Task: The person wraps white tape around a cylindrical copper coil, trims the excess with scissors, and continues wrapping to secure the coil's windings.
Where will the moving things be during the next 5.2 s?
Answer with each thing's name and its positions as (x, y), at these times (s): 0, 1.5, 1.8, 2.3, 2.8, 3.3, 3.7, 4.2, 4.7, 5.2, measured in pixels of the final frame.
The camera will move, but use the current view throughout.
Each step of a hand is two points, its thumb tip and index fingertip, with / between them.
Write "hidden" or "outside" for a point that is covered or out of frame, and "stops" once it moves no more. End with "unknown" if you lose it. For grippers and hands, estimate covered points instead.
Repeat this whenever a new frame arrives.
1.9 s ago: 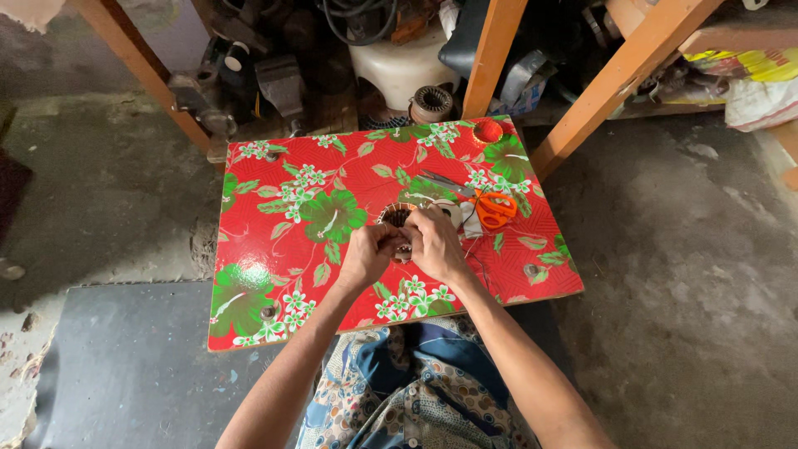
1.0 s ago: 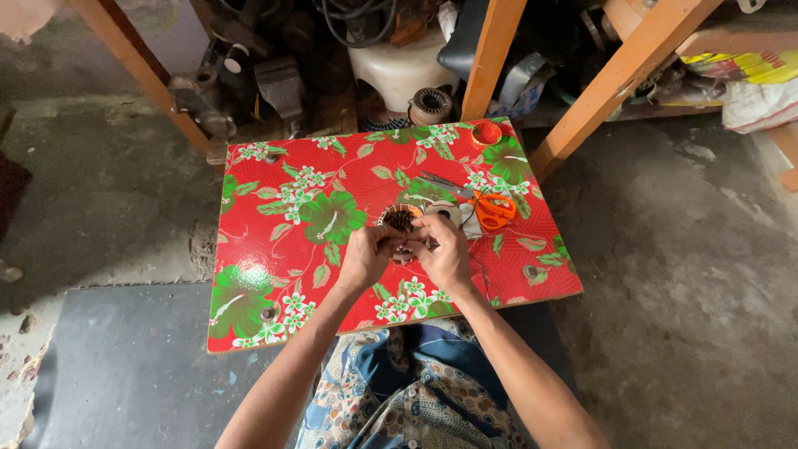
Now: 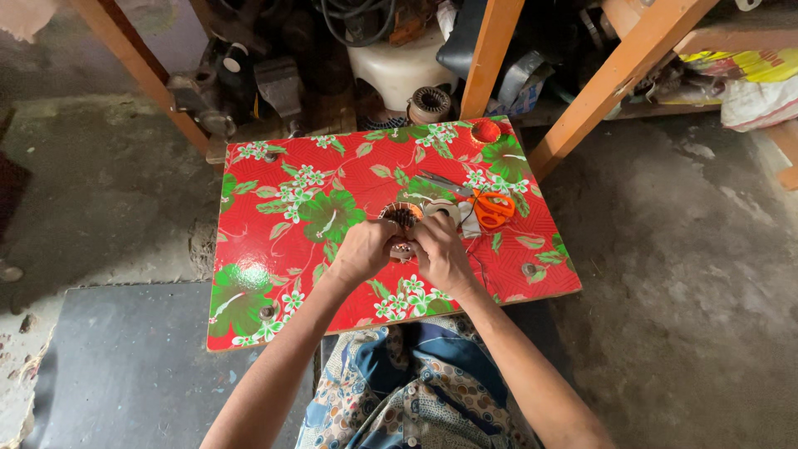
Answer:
left hand: (403, 244)/(398, 238) (400, 240)/(404, 236) (400, 240)/(404, 237) (399, 240)/(403, 237) (398, 240)/(401, 236) (395, 236)/(393, 236) (384, 238)/(386, 235) (377, 236)/(377, 235) (399, 259)/(387, 255) (397, 245)/(400, 250)

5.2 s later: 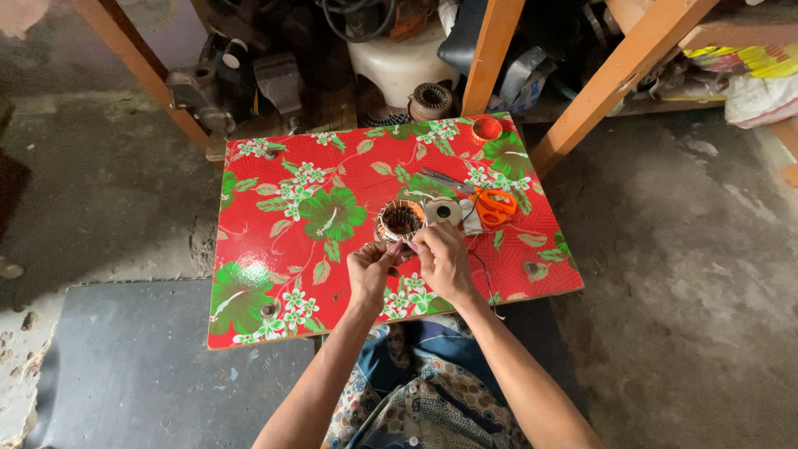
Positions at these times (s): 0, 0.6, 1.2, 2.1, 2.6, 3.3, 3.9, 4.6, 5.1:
right hand: (416, 241)/(419, 244) (418, 238)/(422, 238) (415, 246)/(420, 247) (411, 234)/(412, 233) (410, 235)/(407, 221) (409, 241)/(405, 225) (407, 240)/(402, 236) stops

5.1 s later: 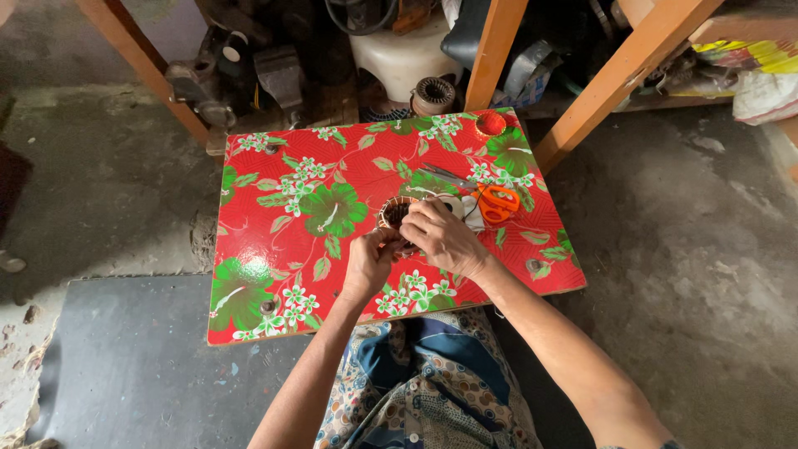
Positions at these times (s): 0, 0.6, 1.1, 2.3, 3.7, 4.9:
thin white binding tape: (401, 237) (403, 238) (406, 240) (409, 240) (399, 243) (426, 241)
left hand: (395, 245)/(399, 238) (394, 249)/(404, 238) (400, 246)/(409, 239) (398, 246)/(404, 238) (389, 253)/(392, 247) (358, 254)/(354, 256)
right hand: (412, 239)/(405, 230) (420, 240)/(407, 231) (429, 239)/(412, 233) (421, 243)/(417, 238) (407, 247)/(404, 226) (505, 190)/(502, 187)

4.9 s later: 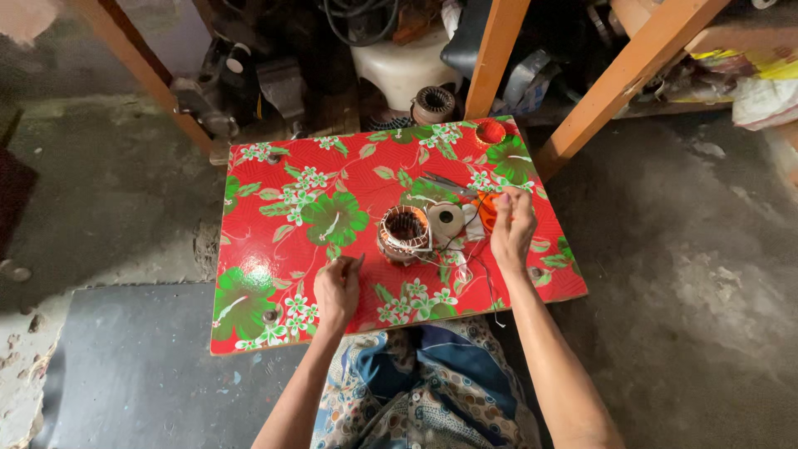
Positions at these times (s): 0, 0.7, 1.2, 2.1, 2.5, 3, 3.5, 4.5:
orange-handled scissors: (475, 197) (475, 197) (475, 197) (475, 183) (510, 191) (541, 180) (466, 160) (476, 173)
thin white binding tape: (426, 248) (424, 222) stops
left hand: (358, 259)/(355, 261) (375, 255)/(371, 225) (375, 249)/(368, 217) stops
right hand: (505, 196)/(502, 193) (441, 247)/(438, 223) (458, 222)/(451, 204) (500, 198)/(488, 177) (523, 211)/(523, 175) (545, 200)/(554, 168) (461, 193)/(482, 160) (468, 205)/(489, 175)

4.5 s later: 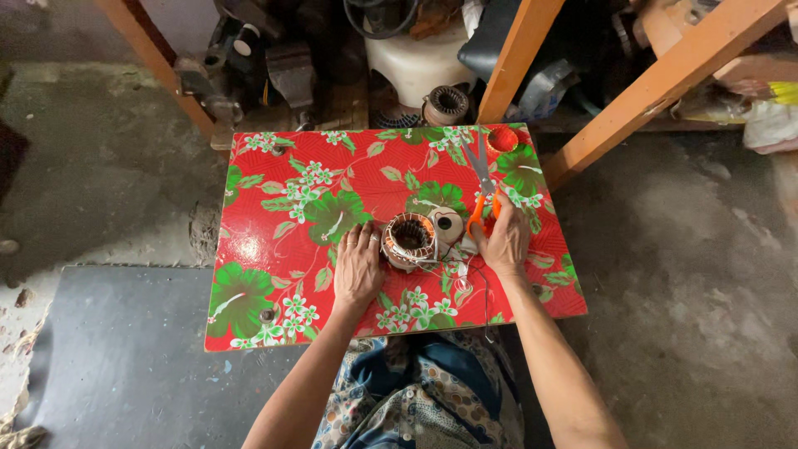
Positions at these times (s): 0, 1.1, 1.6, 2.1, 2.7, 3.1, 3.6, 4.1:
orange-handled scissors: (486, 190) (485, 191) (484, 194) (484, 191) (492, 235) (460, 246) (474, 274) (494, 266)
thin white binding tape: (434, 259) (434, 259) (434, 259) (431, 261) (427, 261) (427, 264) stops
left hand: (380, 259)/(375, 227) (361, 242)/(359, 228) (410, 258)/(407, 268) (425, 256)/(421, 271) (427, 266)/(413, 271) (434, 265)/(421, 271) (420, 268)/(415, 276) (434, 271)/(412, 267)
right hand: (476, 221)/(501, 193) (473, 224)/(497, 197) (474, 224)/(497, 201) (474, 221)/(495, 197) (492, 285)/(506, 238) (473, 285)/(475, 249) (504, 306)/(490, 275) (526, 297)/(508, 269)

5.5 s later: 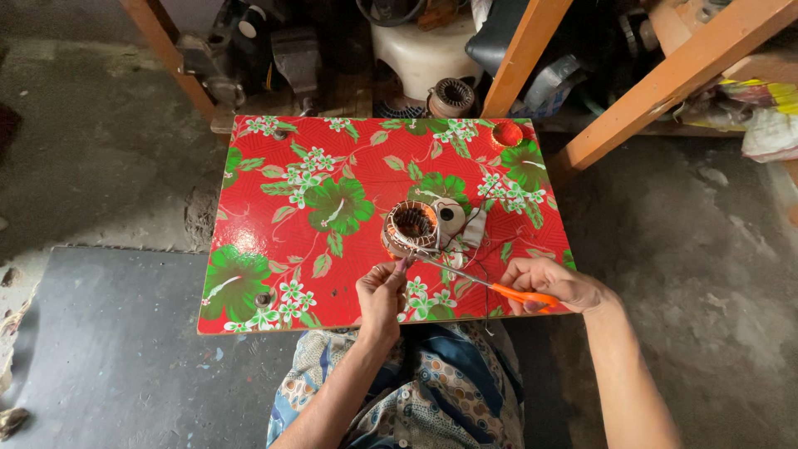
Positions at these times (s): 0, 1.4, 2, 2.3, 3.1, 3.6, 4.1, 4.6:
orange-handled scissors: (486, 284) (445, 260) (469, 253) (515, 205) (517, 213) stops
thin white binding tape: (411, 254) (411, 254) (417, 259) (475, 286) (491, 255) (482, 282) (512, 217) (497, 139)
left hand: (400, 265)/(407, 268) (408, 264)/(410, 258) (412, 270)/(416, 262) (463, 293)/(472, 284) (448, 167)/(455, 160) (456, 200)/(449, 181) (438, 259)/(403, 183) (431, 254)/(400, 179)
right hand: (528, 307)/(504, 289) (472, 277)/(463, 266) (496, 277)/(484, 258) (512, 237)/(529, 216) (499, 247)/(496, 240) (491, 254)/(489, 243) (524, 162)/(527, 167) (501, 96)/(501, 101)

